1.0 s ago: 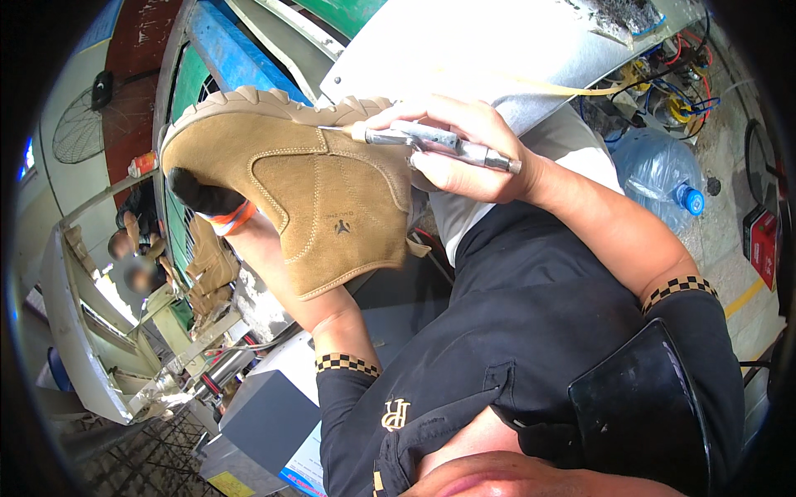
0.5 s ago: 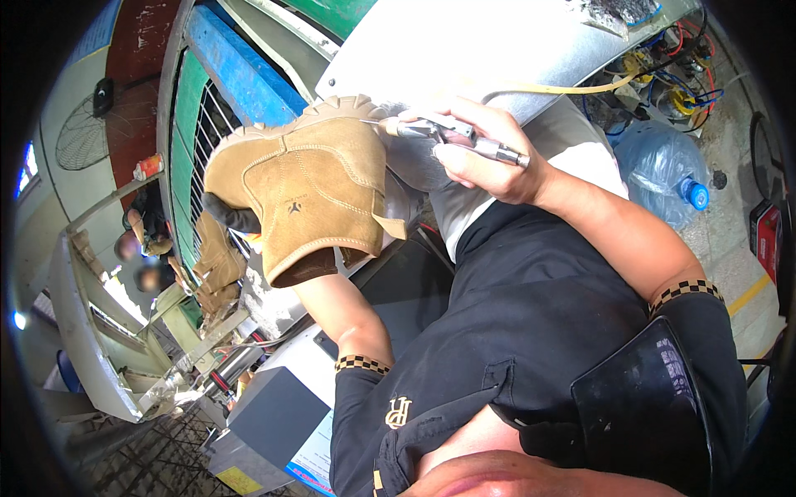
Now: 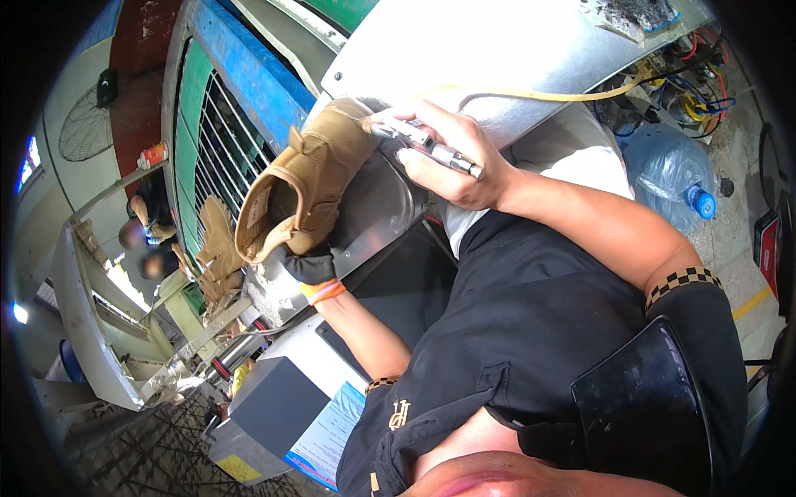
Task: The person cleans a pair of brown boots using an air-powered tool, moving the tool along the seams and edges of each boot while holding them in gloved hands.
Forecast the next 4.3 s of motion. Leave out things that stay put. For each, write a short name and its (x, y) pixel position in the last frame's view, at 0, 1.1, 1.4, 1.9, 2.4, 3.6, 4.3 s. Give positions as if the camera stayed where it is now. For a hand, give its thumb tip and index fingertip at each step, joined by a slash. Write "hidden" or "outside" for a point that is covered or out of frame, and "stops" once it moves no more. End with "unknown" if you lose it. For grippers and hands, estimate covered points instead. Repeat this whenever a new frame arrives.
brown suede boot: (308, 180) (324, 164) (336, 162) (347, 169) (344, 163) outside hidden
silver air-powered tool with yellow hose: (425, 144) (431, 167) (479, 164) (511, 121) (495, 188) outside (498, 7)
left hand: (269, 233)/(278, 205) (363, 244)/(406, 210) (375, 225)/(438, 191) (388, 166)/(496, 137) (451, 131)/(476, 119) outside (570, 349)/(642, 255)
right hand: (410, 159)/(379, 124) (427, 185)/(397, 152) (468, 187)/(444, 159) (497, 157)/(474, 115) (497, 195)/(467, 141) (512, 8)/outside (569, 26)/outside

